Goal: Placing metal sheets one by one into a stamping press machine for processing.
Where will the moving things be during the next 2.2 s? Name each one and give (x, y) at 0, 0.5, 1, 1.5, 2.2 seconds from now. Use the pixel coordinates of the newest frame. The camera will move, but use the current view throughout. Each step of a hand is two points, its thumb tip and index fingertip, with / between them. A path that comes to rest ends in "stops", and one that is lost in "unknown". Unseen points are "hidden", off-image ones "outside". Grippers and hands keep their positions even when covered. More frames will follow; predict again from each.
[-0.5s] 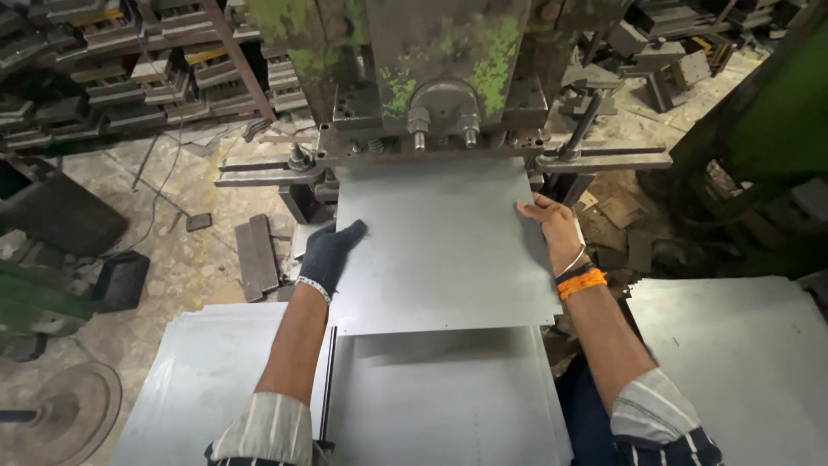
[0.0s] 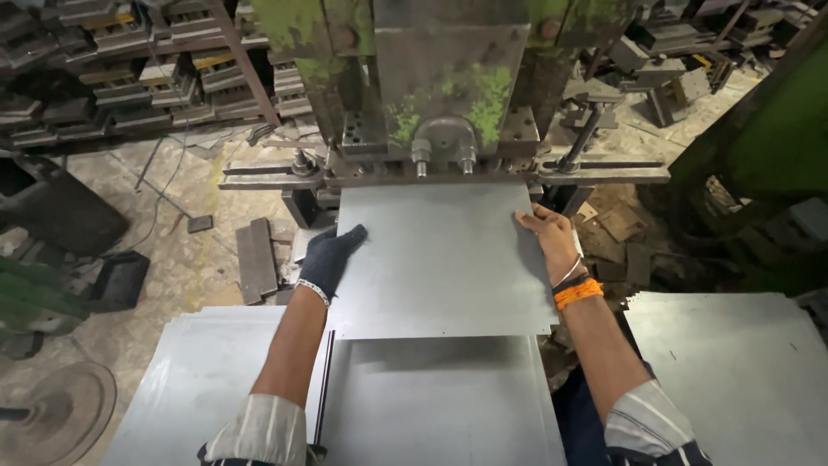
grey metal sheet: (440, 254) (435, 282) (434, 359) stops
grey metal sheet: (217, 404) (217, 404) (217, 404) (199, 445) (184, 419)
left hand: (371, 228)/(357, 227) (364, 286)/(347, 263) (299, 318)/(286, 303) (243, 337)/(205, 327) (102, 349)/(94, 369)
right hand: (515, 214)/(518, 205) (527, 266)/(531, 242) (516, 313)/(532, 289) (295, 367)/(286, 347) (278, 378)/(295, 332)

